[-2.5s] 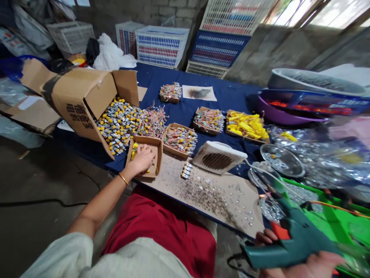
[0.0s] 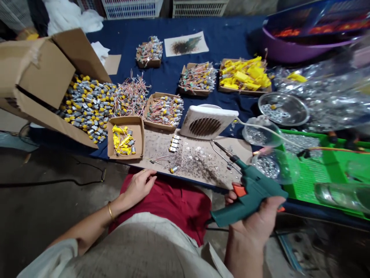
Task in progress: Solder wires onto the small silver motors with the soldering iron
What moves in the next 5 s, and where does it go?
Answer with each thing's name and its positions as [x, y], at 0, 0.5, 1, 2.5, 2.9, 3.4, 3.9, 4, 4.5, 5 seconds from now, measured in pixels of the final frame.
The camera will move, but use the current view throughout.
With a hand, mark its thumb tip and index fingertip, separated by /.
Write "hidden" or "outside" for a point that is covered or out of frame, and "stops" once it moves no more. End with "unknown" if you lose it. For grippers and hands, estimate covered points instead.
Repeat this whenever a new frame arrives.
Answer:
green soldering gun: [254, 189] [250, 191] [250, 194] [250, 210] [241, 201] [237, 197] [234, 196] [233, 196] [227, 194] [235, 205]
left hand: [154, 177]/[157, 173] [148, 166]/[149, 161] [162, 162]/[162, 163] [187, 161]/[187, 165] [188, 161]/[184, 165] [188, 163]/[186, 166] [188, 162]/[186, 166] [188, 162]/[186, 166] [188, 162]/[186, 166] [186, 159]/[183, 162]
right hand: [286, 195]/[245, 179] [282, 197]/[243, 183] [279, 201]/[243, 185] [254, 213]/[243, 212] [236, 203]/[233, 217] [233, 199]/[227, 208] [227, 199]/[226, 207] [225, 200]/[225, 206] [218, 197]/[217, 193] [226, 206]/[224, 210]

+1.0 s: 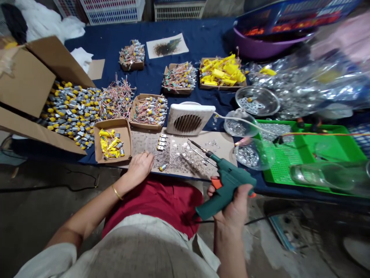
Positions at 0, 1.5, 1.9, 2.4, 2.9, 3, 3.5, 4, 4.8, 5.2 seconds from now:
green soldering gun: [229, 181] [231, 196] [223, 189] [219, 186] [215, 186] [214, 185] [209, 184] [216, 193] [206, 179] [206, 177]
left hand: [150, 161]/[151, 162] [174, 158]/[174, 161] [175, 158]/[173, 162] [175, 159]/[174, 163] [175, 159]/[174, 162] [176, 158]/[174, 162] [175, 159]/[174, 163] [174, 156]/[171, 159] stops
right hand: [251, 185]/[223, 174] [233, 199]/[226, 199] [218, 192]/[217, 206] [214, 189]/[211, 197] [209, 189]/[209, 197] [207, 190]/[209, 196] [200, 187]/[200, 184] [208, 196]/[207, 199] [200, 183]/[200, 190] [199, 180]/[200, 186]

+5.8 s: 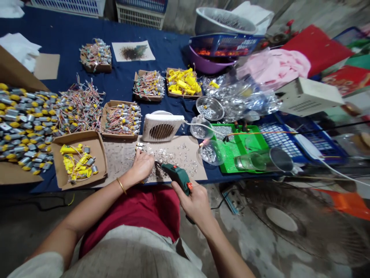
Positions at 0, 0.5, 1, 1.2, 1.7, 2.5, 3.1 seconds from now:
green soldering gun: [179, 177] [195, 182] [204, 188] [204, 188] [202, 187] [200, 186] [201, 184]
left hand: [150, 161]/[151, 163] [152, 160]/[150, 163] [152, 160]/[149, 163] [152, 160]/[149, 163] [152, 160]/[149, 163] [152, 160]/[150, 163] [129, 169]/[130, 167]
right hand: [174, 182]/[175, 185] [189, 187]/[189, 199] [201, 190]/[197, 202] [201, 190]/[197, 203] [199, 189]/[195, 202] [197, 188]/[193, 200] [199, 187]/[193, 197]

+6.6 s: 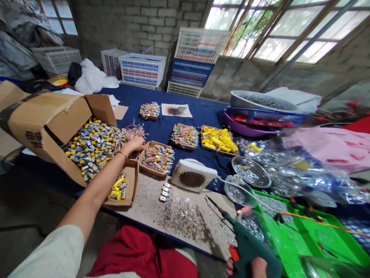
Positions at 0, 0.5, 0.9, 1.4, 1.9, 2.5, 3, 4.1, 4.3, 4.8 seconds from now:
green soldering gun: hidden hidden hidden [240, 249] [244, 260] outside [241, 270] [237, 271] [236, 269] [234, 267]
yellow cylindrical battery: hidden hidden hidden hidden [108, 181] [158, 219] [156, 213] [153, 212] stops
left hand: [146, 145]/[144, 144] [130, 138]/[129, 140] [130, 145]/[128, 139] [114, 169]/[117, 168] [119, 164]/[117, 165] [165, 214]/[160, 215] [152, 210]/[155, 201] [148, 219]/[151, 201] stops

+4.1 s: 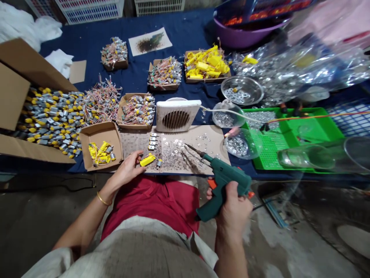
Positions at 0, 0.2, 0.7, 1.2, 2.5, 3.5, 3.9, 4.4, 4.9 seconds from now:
green soldering gun: [225, 178] [224, 177] [222, 176] [222, 176] [220, 175] [233, 182] [218, 176] [213, 180] [207, 186]
left hand: [144, 167]/[144, 153] [143, 168]/[144, 153] [143, 168]/[142, 153] [143, 168]/[142, 154] [143, 168]/[143, 153] [154, 153]/[156, 151] [139, 167]/[139, 156] [151, 160]/[152, 152] [153, 162]/[155, 162]
right hand: [229, 178]/[220, 179] [227, 178]/[219, 180] [225, 176]/[217, 179] [225, 176]/[216, 180] [223, 175]/[216, 180] [238, 183]/[226, 183] [221, 177]/[215, 178] [215, 181]/[208, 183] [209, 188]/[200, 194]

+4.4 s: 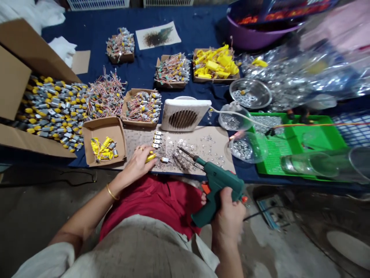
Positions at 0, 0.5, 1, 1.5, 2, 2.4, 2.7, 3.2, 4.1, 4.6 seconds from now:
green soldering gun: [219, 183] [213, 188] [202, 191] [202, 190] [202, 190] [198, 189] [196, 187] [196, 186] [195, 186] [199, 188]
left hand: [156, 159]/[157, 150] [157, 161]/[159, 161] [153, 162]/[156, 161] [156, 163]/[157, 161] [154, 162]/[156, 161] stops
right hand: [223, 184]/[213, 185] [215, 191]/[204, 196] [204, 193]/[195, 203] [203, 193]/[195, 203] [204, 193]/[193, 200] [199, 189]/[191, 201] [197, 187]/[189, 198] [196, 186]/[188, 196] [195, 185]/[188, 196] [199, 189]/[191, 199]

